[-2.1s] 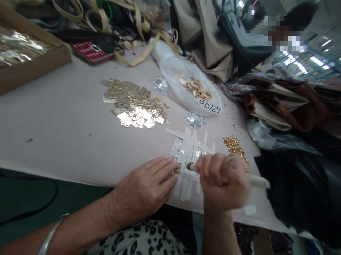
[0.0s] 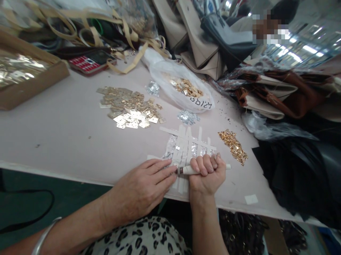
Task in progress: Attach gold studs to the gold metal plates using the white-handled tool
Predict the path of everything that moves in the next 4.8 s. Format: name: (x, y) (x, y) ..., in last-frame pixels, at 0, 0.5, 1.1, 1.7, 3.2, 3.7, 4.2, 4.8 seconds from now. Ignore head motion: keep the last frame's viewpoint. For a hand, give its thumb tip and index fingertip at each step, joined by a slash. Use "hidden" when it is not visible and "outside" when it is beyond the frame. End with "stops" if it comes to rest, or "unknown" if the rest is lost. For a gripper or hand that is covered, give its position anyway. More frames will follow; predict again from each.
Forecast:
white-handled tool: (202, 169) (202, 168) (230, 185) (180, 170) (221, 159) stops
left hand: (168, 187)/(177, 180) (168, 186)/(177, 178) (164, 185)/(164, 187) (161, 185)/(164, 189) (116, 122)/(127, 122) unknown
right hand: (216, 154)/(215, 170) (214, 154)/(214, 170) (201, 162)/(206, 187) (179, 178)/(175, 172) (189, 145)/(186, 143) (224, 134)/(221, 132) (217, 132)/(216, 134) (184, 143)/(180, 150)

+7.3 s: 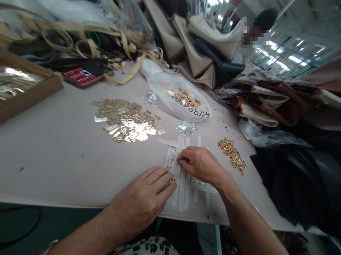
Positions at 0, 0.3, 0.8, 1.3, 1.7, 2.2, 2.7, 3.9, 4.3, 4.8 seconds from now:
white-handled tool: (221, 170) (221, 170) (221, 170) (218, 165) (228, 165) (203, 178) (201, 177) (200, 179) (207, 182) (226, 197)
small silver washer: (177, 161) (175, 177) (174, 179) hidden hidden hidden hidden hidden hidden hidden
left hand: (169, 194)/(176, 187) (166, 194)/(176, 186) (168, 196)/(176, 187) (168, 196)/(175, 189) (168, 195)/(177, 188) (167, 196)/(176, 188) (169, 197)/(176, 186) (166, 197)/(171, 191) (165, 191)/(175, 188) (178, 191)/(174, 192)
right hand: (181, 161)/(179, 165) (178, 180)/(177, 182) (176, 181)/(176, 184) (207, 163)/(208, 157) (226, 163)/(225, 157) (226, 162)/(221, 181) (216, 161)/(216, 177) (194, 169)/(199, 188) (216, 169)/(218, 190) (235, 184)/(234, 208)

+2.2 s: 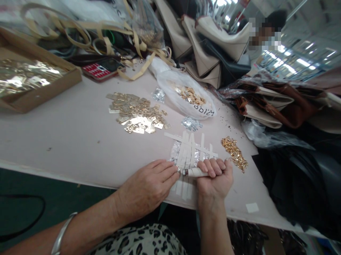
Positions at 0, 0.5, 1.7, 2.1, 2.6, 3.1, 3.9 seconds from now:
white-handled tool: (206, 171) (203, 170) (203, 167) (210, 171) (229, 187) (209, 172) (207, 169)
left hand: (172, 182)/(180, 177) (174, 184)/(181, 176) (171, 183)/(176, 179) (171, 178)/(180, 176) (182, 180)/(178, 181) (176, 185)/(183, 178) (176, 185)/(181, 178)
right hand: (229, 155)/(223, 173) (219, 153)/(218, 169) (200, 155)/(203, 173) (220, 157)/(220, 176) (236, 172)/(234, 194) (225, 158)/(223, 172) (211, 156)/(212, 173)

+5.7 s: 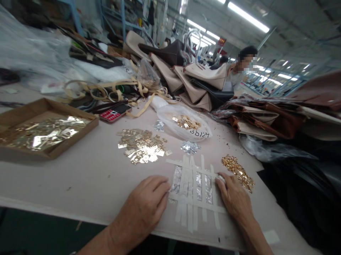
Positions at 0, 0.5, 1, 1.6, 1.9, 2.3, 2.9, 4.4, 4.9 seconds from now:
gold metal plate: hidden hidden hidden (141, 166) (167, 179) (182, 188) (184, 191) (185, 194) (184, 194)
small gold stud: hidden hidden hidden hidden (215, 177) (183, 187) (185, 190) hidden hidden
right hand: (219, 180)/(219, 175) (239, 174)/(235, 170) (230, 166)/(227, 165) (227, 169)/(224, 167) (216, 178)/(215, 178) (187, 194)/(182, 192) (188, 194)/(186, 194) (199, 152)/(196, 151) (200, 151)/(195, 151)

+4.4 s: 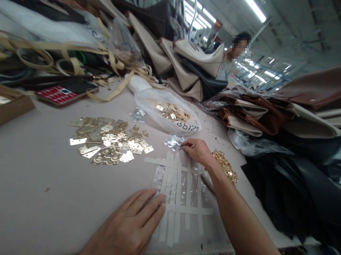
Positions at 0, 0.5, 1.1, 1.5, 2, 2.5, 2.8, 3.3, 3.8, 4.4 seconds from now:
white-handled tool: (209, 184) (209, 184) (209, 184) (209, 184) (209, 184) (220, 188) (211, 196) (192, 197) (189, 198) (192, 201)
gold metal plate: (164, 203) (162, 206) (160, 209) (160, 208) (158, 209) (162, 208) (162, 207) (161, 208) (160, 203) (163, 208)
small silver washer: hidden hidden (183, 146) (164, 201) hidden hidden hidden hidden hidden hidden
left hand: (148, 222)/(167, 209) (148, 221)/(166, 208) (150, 222)/(166, 213) (153, 224)/(166, 210) (154, 226)/(165, 213) (155, 223)/(166, 211) (154, 223)/(167, 211) (154, 226)/(166, 210) stops
right hand: (185, 148)/(181, 147) (186, 147)/(180, 147) (185, 152)/(182, 149) (166, 205)/(167, 200) (178, 196)/(175, 189) (217, 184)/(216, 175) (239, 186)/(231, 181) (214, 175)/(209, 185) (212, 176)/(207, 187) (213, 181)/(205, 198)

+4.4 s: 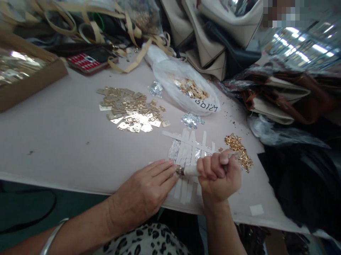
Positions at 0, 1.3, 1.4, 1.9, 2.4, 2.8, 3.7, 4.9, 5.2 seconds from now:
white-handled tool: (208, 168) (217, 181) (225, 187) (235, 194) (209, 177) (207, 175) (209, 174) (227, 163) (231, 165)
gold metal plate: (178, 171) hidden hidden hidden (182, 181) (179, 176) (179, 180) hidden hidden
left hand: (169, 184)/(180, 178) (169, 177)/(181, 172) (173, 175)/(186, 172) (182, 189)/(181, 187) (174, 198)/(182, 188) (176, 198)/(182, 187) (169, 196)/(169, 200) unknown
right hand: (232, 153)/(222, 166) (219, 159)/(213, 179) (235, 165)/(228, 186) (251, 175)/(243, 192) (233, 161)/(228, 171) (233, 160)/(226, 170) (191, 169)/(191, 178) (220, 158)/(221, 155) (227, 151)/(223, 147)

